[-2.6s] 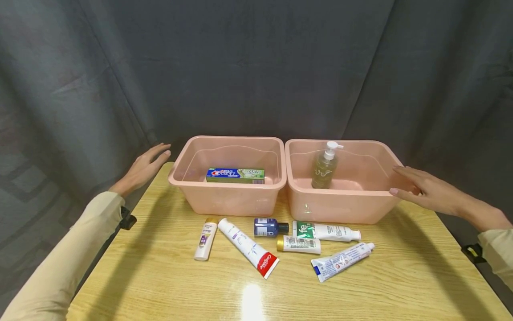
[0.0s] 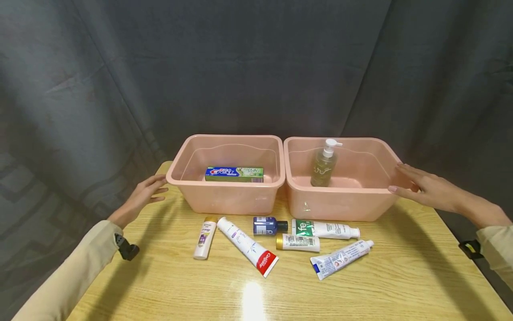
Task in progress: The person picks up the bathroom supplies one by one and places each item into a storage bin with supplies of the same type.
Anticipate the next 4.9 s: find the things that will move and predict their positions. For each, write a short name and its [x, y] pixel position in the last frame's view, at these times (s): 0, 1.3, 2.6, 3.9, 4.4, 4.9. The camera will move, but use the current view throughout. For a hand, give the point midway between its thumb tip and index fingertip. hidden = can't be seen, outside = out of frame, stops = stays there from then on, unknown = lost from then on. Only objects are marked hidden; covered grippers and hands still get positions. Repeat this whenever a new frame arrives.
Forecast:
left hand: [166, 176] [184, 203] [197, 221] [206, 234] stops

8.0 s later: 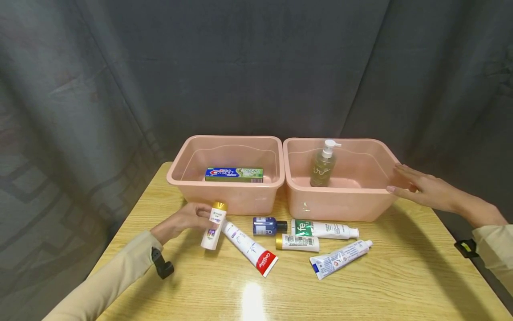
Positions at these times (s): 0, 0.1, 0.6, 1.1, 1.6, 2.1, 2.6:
small white shampoo bottle with gold cap and purple label: [214, 226] [214, 226] [220, 226] [225, 226] [230, 224] [234, 220] [239, 215]
left hand: [218, 222] [218, 221] [224, 221] [228, 220] [233, 218] [237, 214] [242, 209]

